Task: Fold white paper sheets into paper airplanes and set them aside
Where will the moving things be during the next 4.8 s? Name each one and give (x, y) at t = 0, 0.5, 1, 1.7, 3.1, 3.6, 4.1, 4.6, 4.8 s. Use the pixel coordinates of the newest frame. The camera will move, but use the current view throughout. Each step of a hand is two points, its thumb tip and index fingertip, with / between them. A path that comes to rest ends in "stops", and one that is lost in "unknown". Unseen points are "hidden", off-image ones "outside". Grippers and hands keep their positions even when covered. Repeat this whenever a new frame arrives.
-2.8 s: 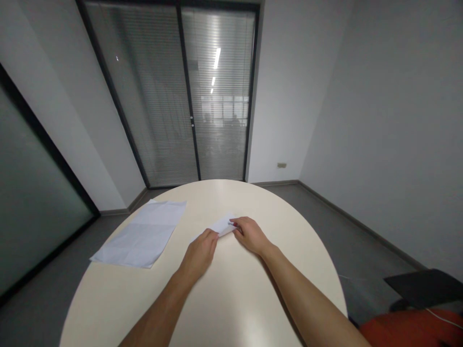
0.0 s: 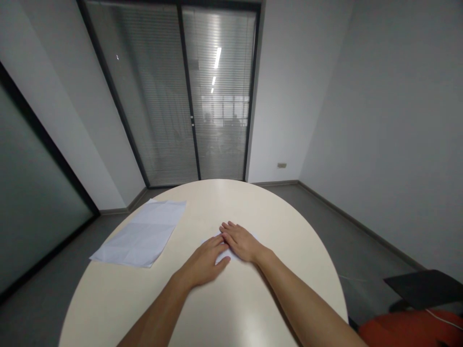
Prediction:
folded white paper: (226, 243) (225, 241) (219, 238) stops
left hand: (228, 259)/(235, 247) (223, 253)/(227, 238) (220, 249)/(219, 234) (206, 240)/(203, 231) (199, 239)/(197, 236) (199, 238)/(200, 234) (200, 238)/(203, 234) (202, 239)/(204, 239) (201, 240)/(204, 241)
right hand: (224, 234)/(219, 227) (226, 234)/(222, 226) (225, 238)/(220, 228) (229, 240)/(224, 231) (231, 235)/(228, 233) (231, 235)/(228, 234) (231, 235)/(228, 233) (232, 238)/(228, 231) (233, 239)/(229, 231)

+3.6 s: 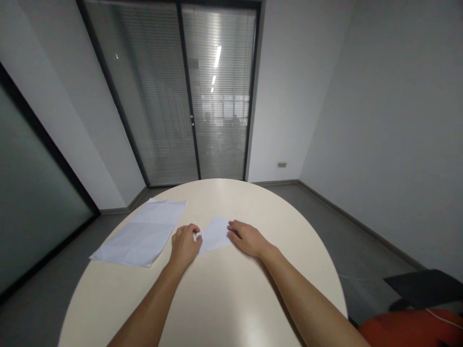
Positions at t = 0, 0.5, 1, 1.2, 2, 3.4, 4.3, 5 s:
left hand: (197, 236)/(198, 232) (198, 235)/(201, 232) (200, 236)/(202, 237) (199, 237)/(202, 239) (209, 243)/(208, 239) (215, 245)/(211, 235) stops
right hand: (229, 233)/(226, 231) (229, 232)/(226, 230) (230, 236)/(226, 229) (231, 236)/(227, 229) (229, 235)/(225, 227) (240, 226)/(241, 219) (240, 224)/(238, 221) (240, 223)/(236, 227)

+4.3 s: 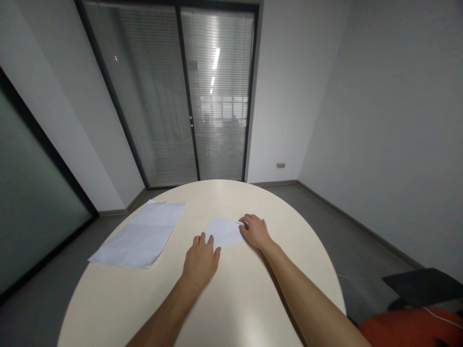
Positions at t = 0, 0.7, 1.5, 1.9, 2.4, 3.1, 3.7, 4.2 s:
left hand: (217, 247)/(212, 237) (217, 247)/(212, 237) (217, 248)/(212, 236) (216, 246)/(212, 234) (212, 246)/(214, 238) (214, 245)/(213, 238) (213, 241)/(212, 240) (212, 239)/(210, 238)
right hand: (242, 226)/(240, 223) (241, 225)/(238, 228) (237, 231)/(239, 234) (236, 231)/(239, 233) (236, 232)/(239, 230) (228, 242)/(229, 232) (231, 240)/(230, 233) (242, 231)/(237, 221)

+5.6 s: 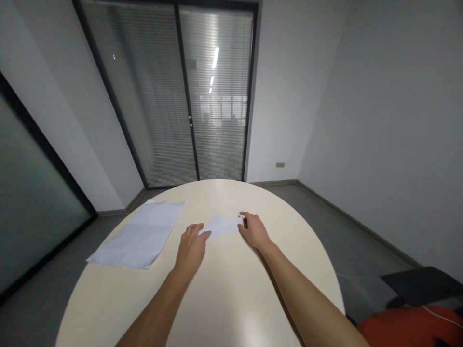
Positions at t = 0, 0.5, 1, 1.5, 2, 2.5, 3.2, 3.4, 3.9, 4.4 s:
folded white paper: (221, 227) (219, 227) (219, 227) (216, 230) (219, 236) (220, 237) (220, 240) (221, 239) (218, 238) (217, 236)
left hand: (202, 239)/(210, 232) (210, 243)/(216, 231) (216, 241)/(217, 231) (217, 242)/(214, 231) (220, 246)/(219, 243) (218, 243)/(218, 234) (223, 247)/(220, 236) (219, 246)/(221, 236) (224, 250)/(218, 238) (218, 246)/(219, 240)
right hand: (241, 224)/(240, 214) (218, 244)/(214, 231) (228, 233)/(233, 220) (228, 230)/(231, 237) (225, 239)/(221, 227) (224, 238)/(221, 228) (228, 234)/(227, 227) (229, 232)/(228, 227) (228, 234)/(227, 232) (228, 233)/(229, 235)

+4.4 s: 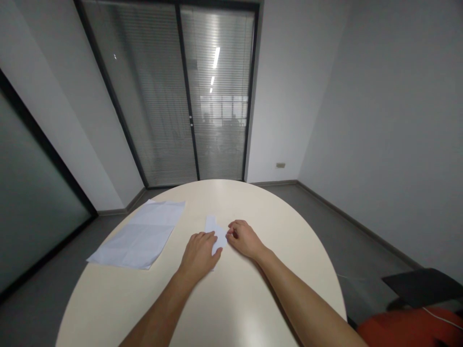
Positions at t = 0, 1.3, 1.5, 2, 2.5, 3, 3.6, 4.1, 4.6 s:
folded white paper: (218, 238) (216, 232) stops
left hand: (219, 248)/(219, 242) (213, 244)/(220, 236) (213, 243)/(221, 236) (212, 243)/(218, 244) (213, 238)/(218, 241) (208, 231)/(211, 232) (203, 235)/(203, 230) (200, 237)/(200, 230) (201, 238)/(201, 234)
right hand: (229, 235)/(230, 237) (224, 241)/(220, 236) (224, 242)/(219, 236) (221, 241)/(221, 240) (229, 236)/(223, 236) (233, 230)/(232, 230) (239, 225)/(234, 220) (240, 227)/(239, 227) (240, 227)/(239, 229)

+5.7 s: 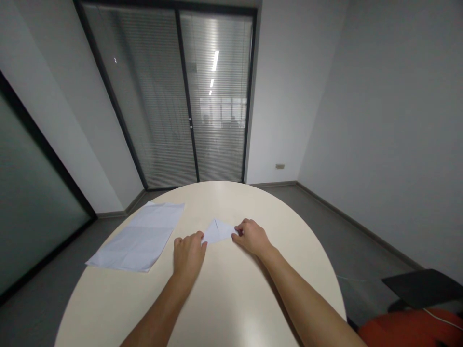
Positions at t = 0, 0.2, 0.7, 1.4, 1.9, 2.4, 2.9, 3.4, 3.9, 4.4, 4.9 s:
left hand: (204, 242)/(203, 240) (206, 243)/(204, 240) (206, 241)/(204, 244) (205, 239)/(204, 244) (205, 239)/(203, 243) (204, 237)/(203, 242) (204, 236)/(205, 238) (205, 239)/(205, 228) (202, 241)/(207, 224) (205, 246)/(216, 235) (213, 245)/(217, 237)
right hand: (235, 234)/(239, 238) (234, 236)/(239, 238) (232, 234)/(238, 238) (234, 234)/(234, 232) (234, 227)/(232, 226) (240, 228)/(233, 223) (240, 223)/(233, 220) (235, 220)/(230, 217) (225, 231)/(219, 231) (223, 245)/(217, 246) (221, 254)/(219, 253)

